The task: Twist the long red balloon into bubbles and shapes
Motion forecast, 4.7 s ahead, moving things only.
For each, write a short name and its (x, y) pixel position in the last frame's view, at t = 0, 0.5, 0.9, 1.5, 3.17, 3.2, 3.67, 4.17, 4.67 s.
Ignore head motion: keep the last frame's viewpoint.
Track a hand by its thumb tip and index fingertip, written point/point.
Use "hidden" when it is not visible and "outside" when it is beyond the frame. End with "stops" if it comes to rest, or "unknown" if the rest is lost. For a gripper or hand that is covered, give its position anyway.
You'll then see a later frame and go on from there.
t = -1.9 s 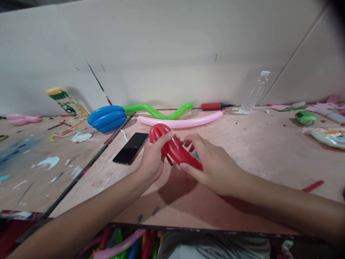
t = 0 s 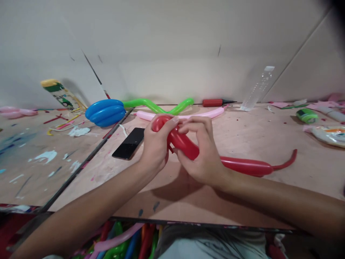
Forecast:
long red balloon: (191, 150) (175, 139) (177, 132) (177, 138) (139, 191) (143, 193) (163, 207) (134, 143) (158, 198)
left hand: (181, 117)/(175, 120) (172, 113)/(167, 123) (170, 112)/(171, 118) (179, 120)/(177, 122) (184, 147)/(190, 127) (184, 147)/(190, 127) (204, 176)/(211, 163) (178, 98)/(177, 91) (203, 174)/(207, 160)
right hand: (182, 146)/(175, 133) (171, 138)/(166, 134) (171, 136)/(172, 135) (174, 147)/(173, 144) (177, 145)/(164, 128) (179, 147)/(166, 134) (202, 154)/(204, 155) (201, 137)/(184, 114) (204, 160)/(187, 152)

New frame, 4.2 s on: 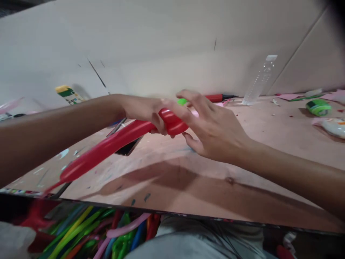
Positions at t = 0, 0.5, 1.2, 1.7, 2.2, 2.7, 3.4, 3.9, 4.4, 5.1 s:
long red balloon: (121, 139) (144, 189) (154, 183) (160, 182) (161, 187) (151, 192) (144, 190) (152, 189) (151, 189) (168, 149)
left hand: (165, 96)/(163, 89) (189, 168)/(196, 155) (197, 159)/(193, 160) (191, 166)/(190, 166) (196, 164)/(192, 165) (191, 165)/(185, 174) (196, 171)/(193, 180) (196, 171)/(192, 170) (199, 172)/(184, 176) (158, 157)/(154, 165)
right hand: (187, 133)/(167, 111) (194, 155)/(176, 148) (200, 159)/(184, 138) (188, 167)/(182, 137) (195, 156)/(183, 150) (198, 168)/(204, 172) (200, 177)/(197, 180) (190, 156)/(190, 157) (201, 166)/(189, 159) (208, 150)/(198, 141)

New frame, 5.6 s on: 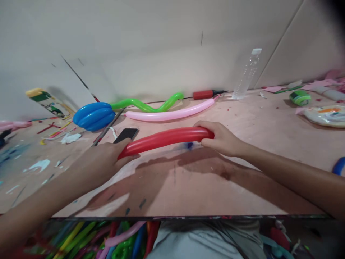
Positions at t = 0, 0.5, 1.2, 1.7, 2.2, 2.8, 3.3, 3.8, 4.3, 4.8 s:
long red balloon: (148, 143) (154, 184) (161, 192) (155, 195) (154, 188) (163, 191) (155, 203) (152, 201) (166, 198) (154, 204)
left hand: (137, 151)/(133, 150) (164, 196)/(169, 169) (197, 146)/(193, 155) (197, 154)/(195, 161) (190, 147)/(190, 149) (196, 169)/(190, 155) (197, 184)/(198, 176) (189, 179)/(192, 169) (201, 172)/(200, 172) (194, 186)/(197, 181)
right hand: (204, 142)/(194, 137) (194, 173)/(190, 171) (190, 138)/(189, 142) (190, 145)/(187, 149) (196, 146)/(207, 145) (183, 162)/(176, 123) (191, 163)/(181, 160) (189, 160)/(183, 155) (193, 159)/(187, 153) (193, 169)/(189, 168)

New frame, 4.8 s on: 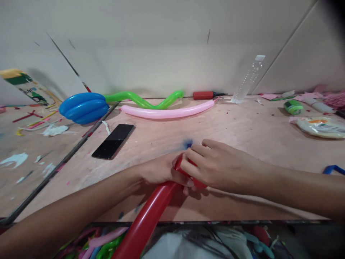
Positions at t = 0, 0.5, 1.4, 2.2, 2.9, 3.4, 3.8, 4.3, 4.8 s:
long red balloon: (153, 209) (148, 213) (142, 207) (142, 209) (149, 202) (152, 199) (150, 203) (150, 205) (150, 208)
left hand: (195, 191)/(199, 186) (193, 180)/(194, 162) (183, 164)/(183, 151) (186, 170)/(194, 153) (192, 178)/(192, 164) (198, 174)/(190, 176) (197, 173)/(185, 182) (195, 177)/(194, 171) (200, 171)/(196, 177)
right hand: (194, 172)/(190, 170) (207, 168)/(202, 172) (192, 182)/(181, 149) (190, 164)/(199, 173) (194, 177)/(175, 161) (199, 170)/(196, 157) (200, 174)/(193, 157) (196, 170)/(191, 157) (195, 168)/(188, 161)

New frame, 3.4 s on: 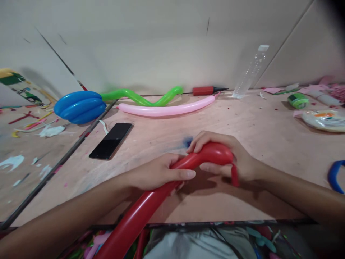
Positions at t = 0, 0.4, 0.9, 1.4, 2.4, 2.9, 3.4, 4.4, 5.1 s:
long red balloon: (151, 201) (149, 205) (149, 207) (150, 210) (150, 210) (149, 214) (153, 212) (136, 215) (128, 231)
left hand: (199, 174)/(191, 176) (199, 173)/(186, 182) (197, 177)/(195, 170) (201, 170)/(197, 177) (196, 159)/(197, 165) (200, 167)/(203, 162) (199, 175)/(199, 161) (185, 198)/(191, 182) (183, 196)/(193, 181)
right hand: (201, 170)/(197, 156) (201, 174)/(194, 156) (197, 170)/(192, 156) (196, 168)/(188, 160) (197, 167)/(186, 151) (203, 167)/(187, 157) (195, 174)/(184, 158) (194, 195)/(188, 179) (201, 185)/(194, 182)

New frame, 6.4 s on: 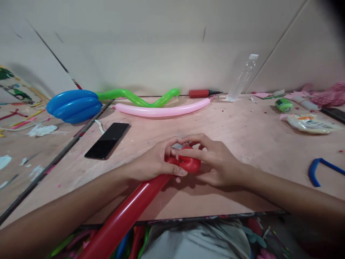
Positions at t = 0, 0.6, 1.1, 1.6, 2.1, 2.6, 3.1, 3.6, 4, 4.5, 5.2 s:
long red balloon: (139, 199) (135, 203) (138, 207) (149, 210) (148, 209) (171, 180) (172, 199) (168, 195) (158, 205) (157, 209) (153, 208)
left hand: (191, 174)/(193, 148) (188, 180)/(189, 169) (185, 175)/(193, 172) (182, 162)/(180, 167) (194, 175)/(193, 167) (190, 192)/(192, 173) (191, 218)/(185, 195) (188, 156)/(198, 170) (201, 169)/(197, 172) (208, 189)/(208, 163) (197, 185)/(195, 161)
right hand: (193, 171)/(176, 154) (193, 176)/(179, 165) (185, 167)/(180, 156) (192, 161)/(185, 154) (196, 144)/(196, 138) (200, 147)/(201, 138) (189, 178)/(185, 170) (197, 164)/(188, 151) (196, 188)/(175, 163) (191, 169)/(183, 149) (187, 190)/(177, 175)

